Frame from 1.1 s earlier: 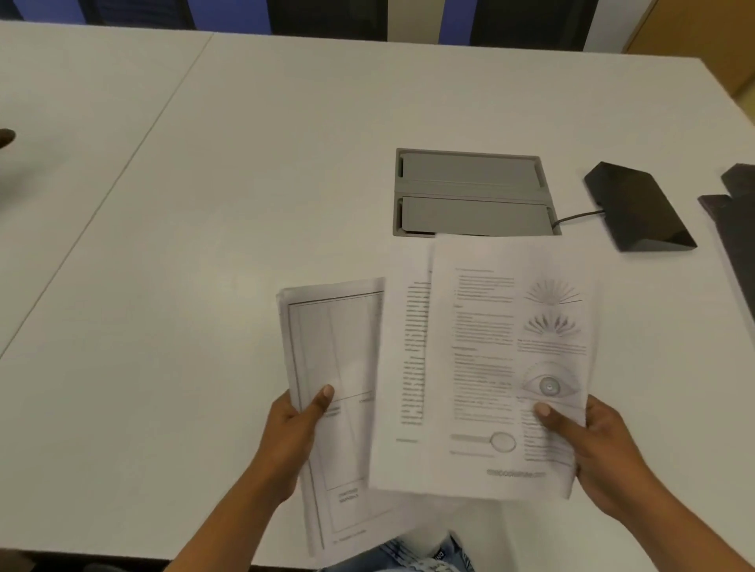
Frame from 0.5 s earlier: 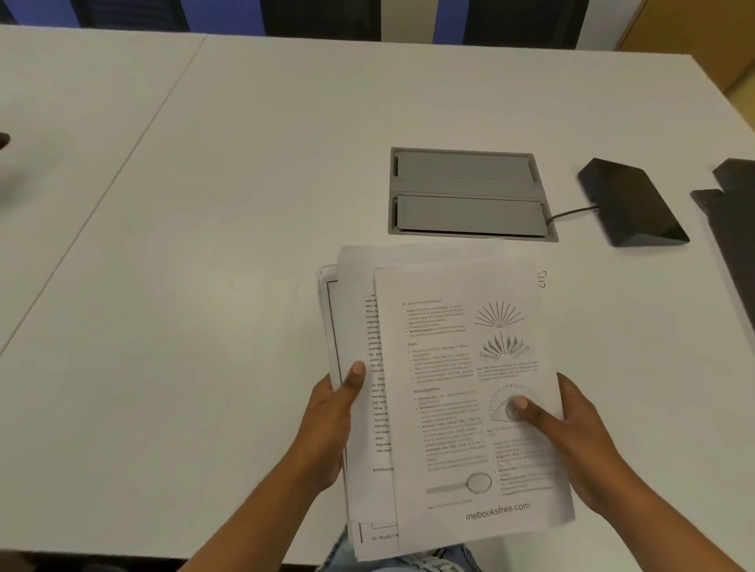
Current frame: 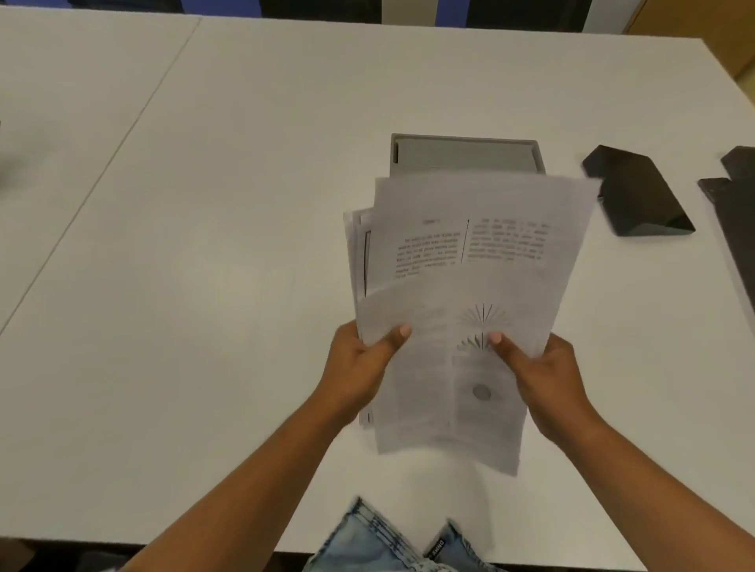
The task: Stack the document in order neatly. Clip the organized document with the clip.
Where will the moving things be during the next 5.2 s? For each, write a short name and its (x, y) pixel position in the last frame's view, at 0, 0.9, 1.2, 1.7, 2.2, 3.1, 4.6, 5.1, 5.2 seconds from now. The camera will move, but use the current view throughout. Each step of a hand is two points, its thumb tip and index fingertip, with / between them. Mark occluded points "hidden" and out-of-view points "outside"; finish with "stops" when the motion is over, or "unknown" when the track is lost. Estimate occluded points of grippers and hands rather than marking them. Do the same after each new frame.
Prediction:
stack of printed papers: (460, 321) (437, 312) (439, 301) (462, 285) (452, 310) (440, 334) stops
black binder clip: (535, 267) (535, 267) (535, 267) (535, 267) (532, 264) (527, 260) (415, 249) (410, 252) (408, 252)
left hand: (407, 325)/(407, 310) (389, 268)/(399, 261) (407, 295)/(401, 266) (419, 294)/(419, 272) (413, 263)/(416, 257) (401, 272)/(406, 270) (401, 275)/(406, 266) (397, 274)/(400, 266) (396, 272)/(397, 265)
right hand: (491, 333)/(491, 321) (471, 318)/(480, 291) (465, 312)/(472, 288) (469, 308)/(486, 281) (473, 319)/(472, 305) (535, 263)/(538, 265) (420, 253)/(412, 244) (472, 260)/(475, 269) (480, 278)/(478, 288)

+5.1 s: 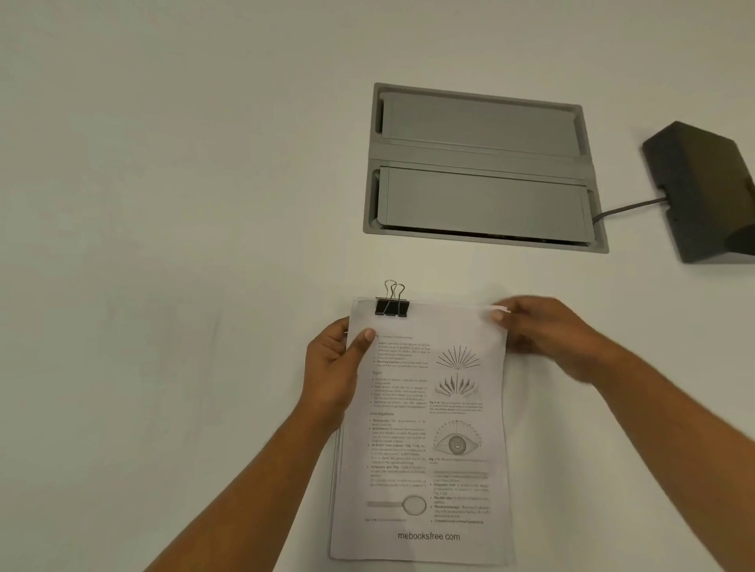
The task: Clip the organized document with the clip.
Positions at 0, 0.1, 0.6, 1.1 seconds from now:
stack of printed papers: (423, 429) (426, 425) (423, 390) (422, 374)
black binder clip: (392, 304) (388, 301) (381, 275) (384, 261)
left hand: (371, 331)/(375, 318) (368, 328)/(371, 316) (358, 359)/(333, 324) (379, 383)/(345, 325)
right hand: (488, 319)/(487, 321) (496, 342)/(488, 346) (489, 328)/(470, 327) (446, 361)/(482, 312)

